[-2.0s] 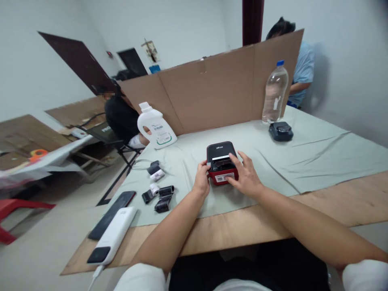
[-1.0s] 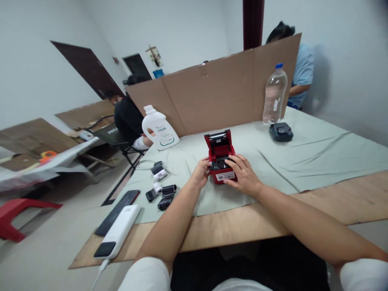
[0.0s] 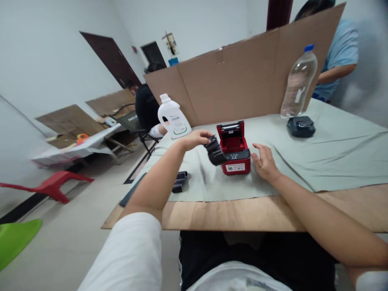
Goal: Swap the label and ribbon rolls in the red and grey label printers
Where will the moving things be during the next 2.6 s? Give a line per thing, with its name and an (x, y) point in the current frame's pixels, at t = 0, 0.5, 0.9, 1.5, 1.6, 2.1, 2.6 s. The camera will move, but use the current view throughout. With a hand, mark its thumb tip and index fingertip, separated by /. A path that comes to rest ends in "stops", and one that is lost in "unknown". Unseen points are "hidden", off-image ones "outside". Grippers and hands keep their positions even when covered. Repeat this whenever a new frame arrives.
black ribbon roll: (214, 150) (188, 163) stops
black ribbon roll with white core: (172, 156) (171, 156) (170, 155) (229, 172) (232, 159) (236, 149) (235, 149)
left hand: (210, 143)/(214, 139) (181, 159)/(183, 156) (174, 159)/(173, 153) (222, 175)/(227, 155) (230, 168)/(234, 154) (235, 147)/(238, 143) (236, 143)/(238, 144)
right hand: (253, 155)/(252, 145) (251, 155)/(249, 146) (252, 155)/(249, 146) (242, 163)/(248, 144) (241, 167)/(248, 143) (244, 168)/(240, 155) (245, 166)/(239, 157)

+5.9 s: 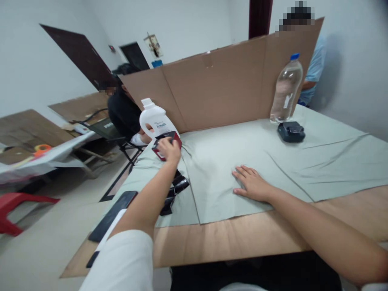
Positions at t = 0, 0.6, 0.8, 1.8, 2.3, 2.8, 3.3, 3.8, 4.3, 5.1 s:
grey label printer: (291, 132) (291, 132) (291, 132) (224, 168) (233, 173) (234, 173) (239, 182) stops
black ribbon roll: hidden hidden hidden hidden hidden hidden (235, 182) (235, 182) (233, 182) (228, 177)
right hand: (233, 191)/(233, 173) (240, 182)/(238, 168) (261, 145)/(265, 134) (224, 182)/(225, 169) (233, 173)/(239, 156) (240, 173)/(240, 155) (246, 159)/(250, 170) (242, 163)/(247, 172) stops

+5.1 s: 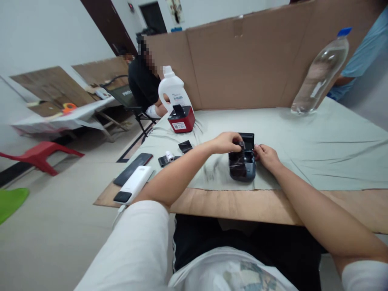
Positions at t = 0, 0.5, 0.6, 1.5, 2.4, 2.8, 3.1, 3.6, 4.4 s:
grey label printer: (242, 163) (243, 163) (243, 162) (244, 161) (242, 164) (242, 165) (243, 165) (246, 160) (236, 149)
black ribbon roll: (186, 147) (186, 147) (186, 147) (242, 168) (242, 164) hidden hidden hidden hidden
black ribbon roll: (239, 150) (161, 169) (163, 171) stops
left hand: (236, 150)/(241, 145) (164, 166)/(169, 162) (166, 169)/(170, 163) (244, 168)/(247, 159) (231, 143)/(231, 139) (233, 143)/(232, 141) (239, 151)/(240, 144) (243, 153)/(241, 145) (233, 140)/(230, 142)
right hand: (254, 144)/(254, 153) (252, 146)/(254, 154) (252, 147)/(254, 154) (250, 147)/(251, 154) (255, 143)/(252, 152) (253, 143)/(250, 150) (246, 152)/(247, 149) (248, 150)/(250, 140) (244, 153)/(243, 146)

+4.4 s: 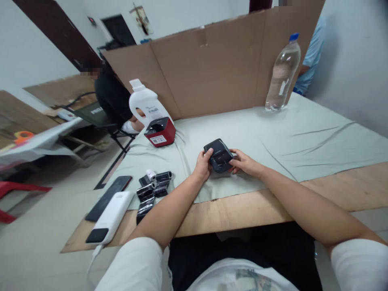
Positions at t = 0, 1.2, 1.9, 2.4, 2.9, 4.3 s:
red label printer: (160, 133) (160, 133) (160, 133) (160, 133) (162, 132) (217, 152)
grey label printer: (219, 156) (290, 119) stops
left hand: (214, 147)/(212, 149) (224, 162)/(224, 162) (253, 180)/(248, 186) (246, 208)/(234, 205) (169, 128)/(157, 125) (205, 143)/(208, 139)
right hand: (227, 159)/(226, 151) (277, 122)/(279, 120) (226, 131)/(228, 128) (235, 142)/(236, 141) (228, 150)/(229, 149) (220, 165)/(221, 147)

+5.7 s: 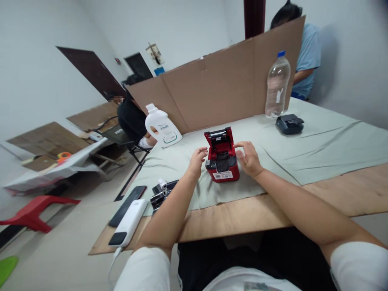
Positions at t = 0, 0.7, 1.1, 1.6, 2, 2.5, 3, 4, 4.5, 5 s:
black ribbon roll with white core: (222, 157) (222, 154) (169, 171) (149, 193) (150, 190) (151, 186) stops
black ribbon roll: (158, 200) (158, 200) (158, 200) (158, 200) (158, 200) (188, 181) (222, 156) hidden hidden hidden
left hand: (207, 154)/(208, 149) (222, 157)/(225, 153) (170, 167)/(176, 163) (157, 183)/(162, 176) (160, 199)/(162, 192) (185, 184)/(193, 178) (225, 158)/(226, 155) (211, 164)/(215, 155) (212, 163)/(213, 156) unknown
right hand: (237, 151)/(233, 147) (239, 147)/(238, 150) (236, 150)/(236, 152) (236, 150)/(236, 152) (236, 150)/(236, 152) (235, 150)/(235, 152) (232, 159)/(228, 151) (221, 173)/(216, 164) (220, 174)/(219, 156) (236, 149)/(233, 151)

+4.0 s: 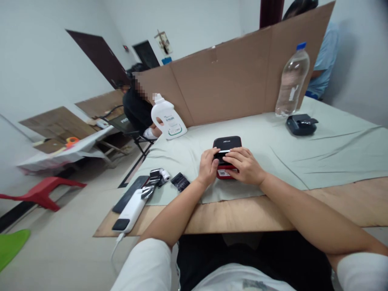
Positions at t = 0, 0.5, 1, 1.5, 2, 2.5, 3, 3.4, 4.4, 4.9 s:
red label printer: (227, 158) (227, 158) (228, 158) (222, 154) (181, 134) (178, 136) stops
grey label printer: (301, 124) (301, 124) (301, 124) (301, 124) (301, 124) (301, 124) (301, 124) (301, 124) (224, 157) (232, 160)
right hand: (226, 170)/(222, 160) (225, 171)/(225, 152) (243, 146)/(239, 148) (239, 151)/(236, 144) (227, 167)/(226, 160) (226, 175)/(225, 163) (227, 184)/(226, 171) (261, 139)/(264, 127) (220, 174)/(222, 156) (228, 163)/(238, 146)

